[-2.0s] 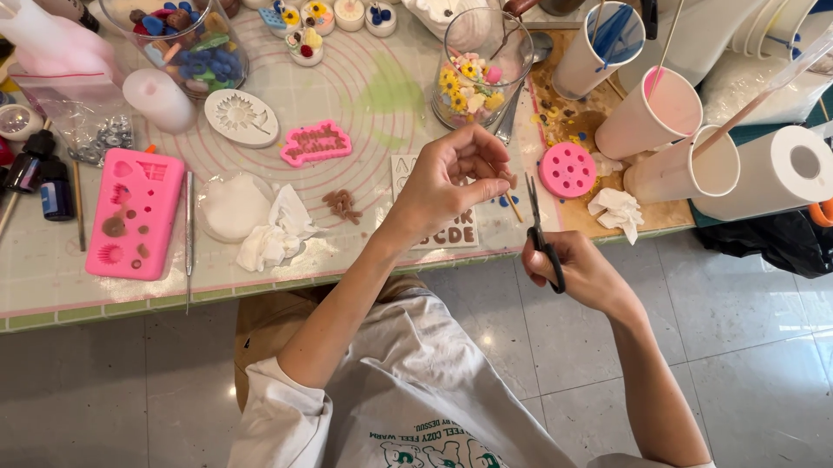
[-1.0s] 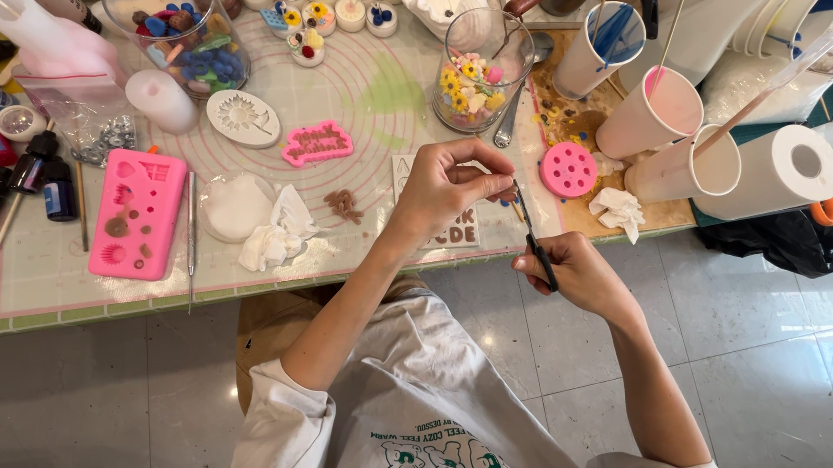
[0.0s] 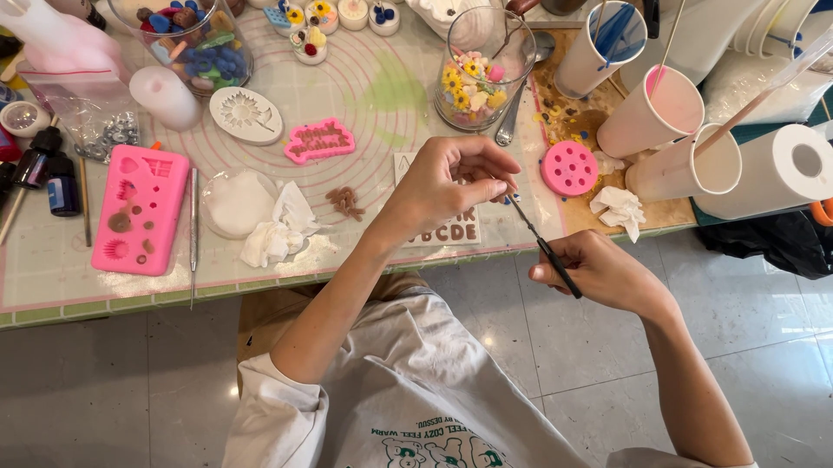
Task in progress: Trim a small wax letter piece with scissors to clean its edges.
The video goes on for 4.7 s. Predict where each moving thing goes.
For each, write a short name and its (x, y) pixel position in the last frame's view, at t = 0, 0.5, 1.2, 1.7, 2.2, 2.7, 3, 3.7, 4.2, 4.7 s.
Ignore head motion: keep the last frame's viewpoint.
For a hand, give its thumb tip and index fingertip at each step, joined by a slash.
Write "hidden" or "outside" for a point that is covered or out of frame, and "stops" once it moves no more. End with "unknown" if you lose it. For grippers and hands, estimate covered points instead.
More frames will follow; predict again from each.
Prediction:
black-handled scissors: (543, 244) (544, 246) (547, 250) (552, 256) (550, 256) (555, 195) (544, 189) (537, 184) (511, 187) (525, 178)
small brown wax letter: (506, 190) (507, 193) (500, 212) (498, 220) (496, 219) (486, 197) (485, 200) hidden hidden hidden
left hand: (501, 186)/(513, 172) (503, 188)/(514, 175) (500, 206)/(515, 190) (498, 215)/(520, 197) (498, 215)/(519, 198) (481, 194)/(494, 175) (482, 196)/(487, 178) (366, 204)/(374, 177) (428, 202)/(432, 178) (462, 189)/(455, 168)
right hand: (529, 273)/(565, 286) (526, 276)/(568, 287) (537, 284)/(587, 287) (537, 290)/(594, 287) (533, 288)/(589, 290) (514, 214)/(511, 224) (496, 202)/(491, 214) (497, 192)/(500, 182) (472, 201)/(489, 178) (475, 195)/(502, 173)

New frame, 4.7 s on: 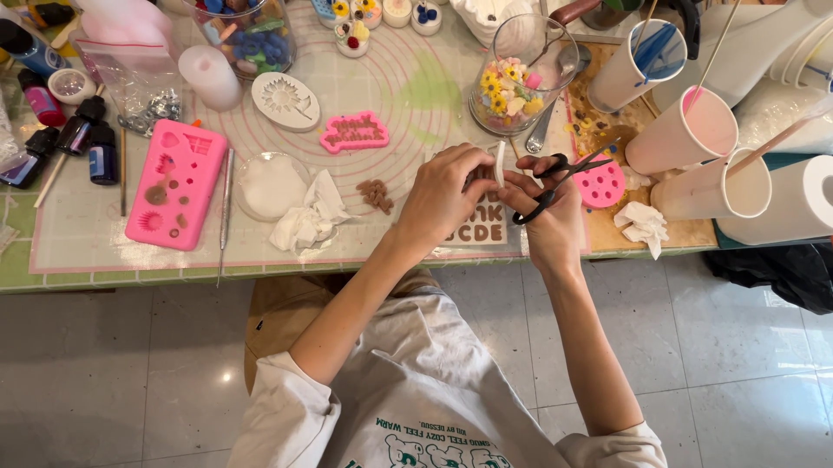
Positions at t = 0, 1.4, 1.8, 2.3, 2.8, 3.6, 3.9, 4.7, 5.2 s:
black-handled scissors: (557, 179) (515, 236) (517, 235) (521, 237) (520, 236) (549, 243) stops
small brown wax letter U: hidden (506, 168) (511, 168) (512, 171) (511, 172) (551, 179) (553, 178) (545, 180) (544, 182)
left hand: (493, 185)/(489, 163) (499, 167)/(501, 157) (503, 169)/(503, 158) (503, 173)/(504, 162) (498, 174)/(500, 164) (540, 176)/(547, 177) (539, 179)/(548, 176) (531, 184)/(541, 180) (535, 183)/(539, 180)
right hand: (505, 192)/(534, 172) (496, 257)/(507, 271) (497, 252)/(510, 273) (499, 255)/(521, 281) (497, 252)/(518, 280) (528, 252)/(545, 289) stops

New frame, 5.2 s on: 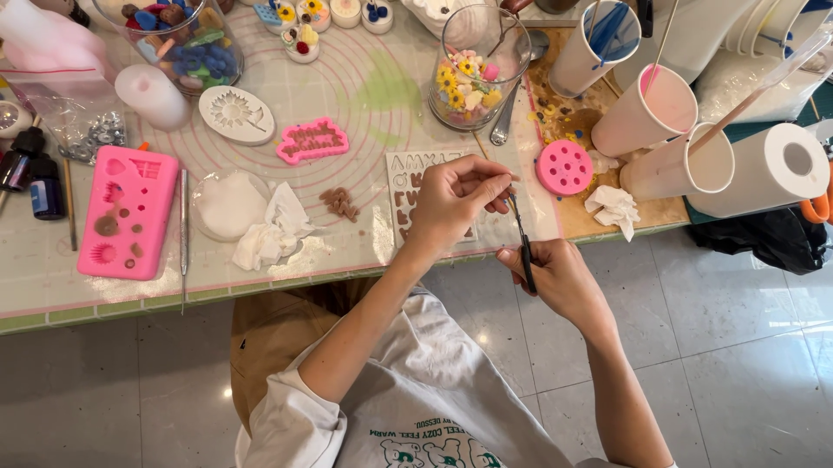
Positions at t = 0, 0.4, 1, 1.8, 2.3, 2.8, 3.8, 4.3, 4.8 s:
black-handled scissors: (523, 239) (523, 240) (520, 238) (531, 241) (530, 235) (583, 201) (574, 207) (554, 211) (531, 215)
small brown wax letter U: (514, 178) (509, 181) (512, 182) (510, 193) (507, 184) (516, 193) (510, 206) (489, 225) (475, 218)
left hand: (503, 180)/(508, 177) (497, 183)/(505, 178) (499, 187)/(509, 181) (496, 197)/(506, 197) (495, 189)/(502, 179) (505, 195)/(512, 190) (504, 208)/(502, 214) (484, 220)/(484, 226) (469, 213)/(470, 219)
right hand: (499, 250)/(526, 285) (496, 251)/(523, 284) (496, 249)/(519, 280) (505, 255)/(549, 279) (510, 244)/(525, 268) (528, 198)/(518, 204) (516, 210)/(507, 220) (495, 229)/(498, 236) (484, 220)/(477, 227)

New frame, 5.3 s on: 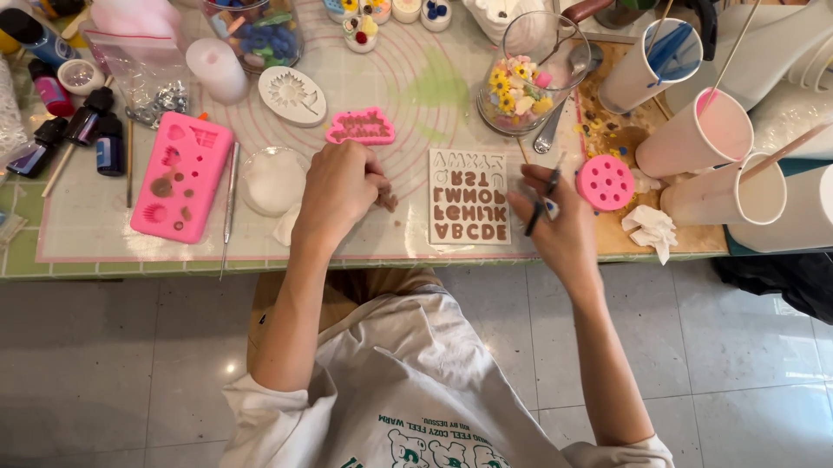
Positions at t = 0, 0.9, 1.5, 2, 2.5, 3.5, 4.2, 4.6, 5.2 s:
black-handled scissors: (545, 195) (544, 166) (543, 168) (531, 162) (542, 164) (546, 212) (531, 224) (559, 227) (582, 234)
white silicone alphabet mold: (469, 198) (468, 197) (466, 197) (471, 202) (485, 203) (469, 197) stops
small brown wax letter T: (483, 179) (470, 173) (461, 168) hidden hidden hidden hidden hidden hidden
small brown wax letter S: (470, 179) (470, 179) (470, 179) (470, 179) (473, 177) (479, 173) (496, 165) (541, 169) (573, 175)
left hand: (380, 179)/(379, 180) (481, 191)/(481, 174) (459, 168)/(463, 161) (426, 182)/(430, 171) (474, 185)/(467, 176) (474, 174)/(482, 164) (492, 165)/(495, 147) (535, 166)/(543, 146) (568, 171)/(576, 151)
right hand: (513, 194)/(528, 168) (496, 186)/(524, 164) (500, 187)/(526, 167) (487, 194)/(516, 168) (492, 196)/(522, 165) (536, 236)/(522, 210) (521, 249)/(509, 228) (548, 251)/(535, 234) (572, 255)/(558, 245)

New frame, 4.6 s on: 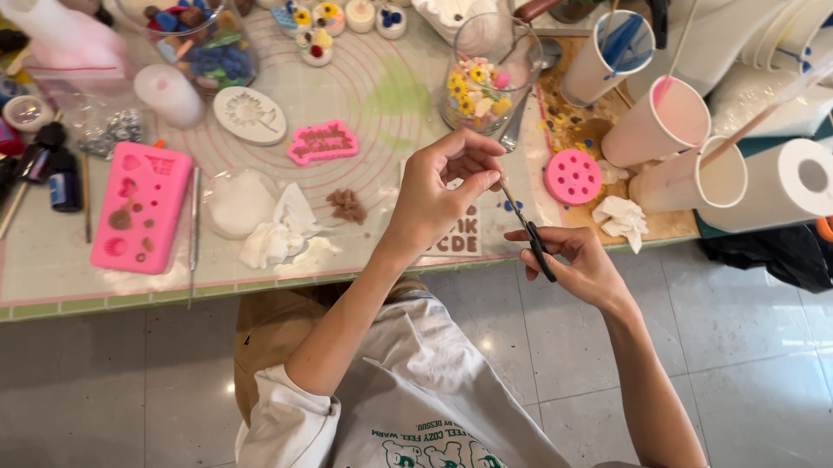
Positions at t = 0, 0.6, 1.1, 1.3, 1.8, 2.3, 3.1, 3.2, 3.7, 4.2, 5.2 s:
black-handled scissors: (530, 230) (554, 234) (555, 234) (558, 233) (568, 230) (516, 205) (465, 197) (462, 195) (478, 183) (499, 174) (491, 181)
small brown wax letter S: (500, 177) (530, 180) (522, 183) (519, 190) (510, 191) hidden hidden hidden hidden hidden hidden
left hand: (494, 174)/(499, 154) (529, 176)/(534, 155) (519, 176)/(523, 156) (515, 184)/(520, 162) (505, 187)/(509, 168) (388, 174)/(388, 152) (420, 191)/(421, 155) (425, 192)/(425, 153) (439, 180)/(438, 147) (432, 180)/(428, 144) (193, 244)/(181, 251)
right hand: (520, 255)/(507, 238) (545, 256)/(531, 247) (556, 254)/(541, 237) (566, 256)/(554, 245) (577, 253)/(566, 241) (499, 227)/(513, 207) (446, 217)/(461, 210) (443, 216)/(458, 207) (446, 198)/(467, 194) (469, 193)/(468, 178) (444, 189)/(436, 184)

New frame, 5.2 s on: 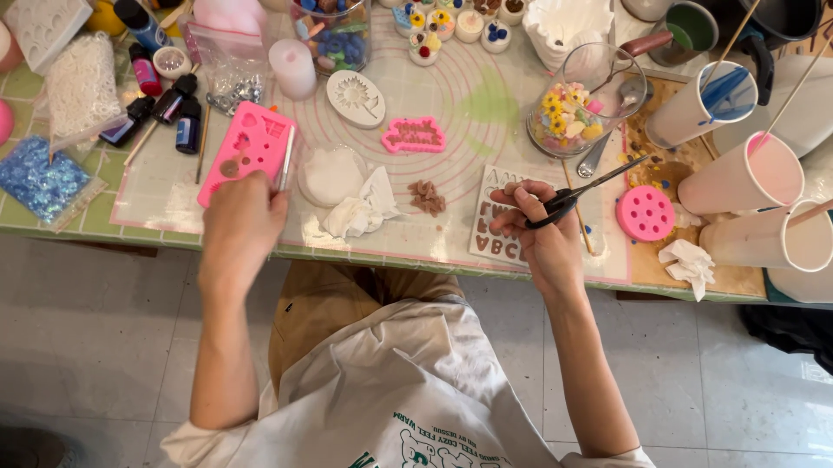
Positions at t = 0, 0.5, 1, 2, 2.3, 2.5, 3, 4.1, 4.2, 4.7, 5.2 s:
black-handled scissors: (573, 196) (577, 205) (583, 214) (588, 219) (587, 215) (580, 210) (576, 210) (548, 189) (516, 180) (455, 168) (594, 195)
slim silver craft knife: (284, 169) (428, 168) (463, 200) (493, 214) (500, 222) (497, 220) (506, 203) (258, 108) (271, 136) (293, 158) (300, 162)
small brown wax letter R: (509, 190) (502, 184) (515, 189) (523, 194) (522, 192) (518, 192) hidden (475, 179) (453, 180) (428, 173) hidden
left hand: (285, 194)/(273, 197) (461, 178)/(461, 168) (489, 199)/(488, 185) (520, 204)/(519, 191) (500, 225)/(517, 201) (487, 221)/(515, 198) (511, 202)/(518, 191) (288, 140)/(279, 143) (282, 161)/(269, 162) (293, 176)/(274, 166) (442, 193)/(442, 185)
right hand: (525, 194)/(516, 189) (523, 193)/(511, 183) (526, 193)/(520, 180) (531, 195)/(527, 185) (528, 194)/(524, 185) (523, 194)/(520, 186) (522, 194)/(519, 187) (490, 179)/(485, 170) (463, 180)/(461, 170) (428, 170)/(434, 165) (561, 185)/(553, 192)

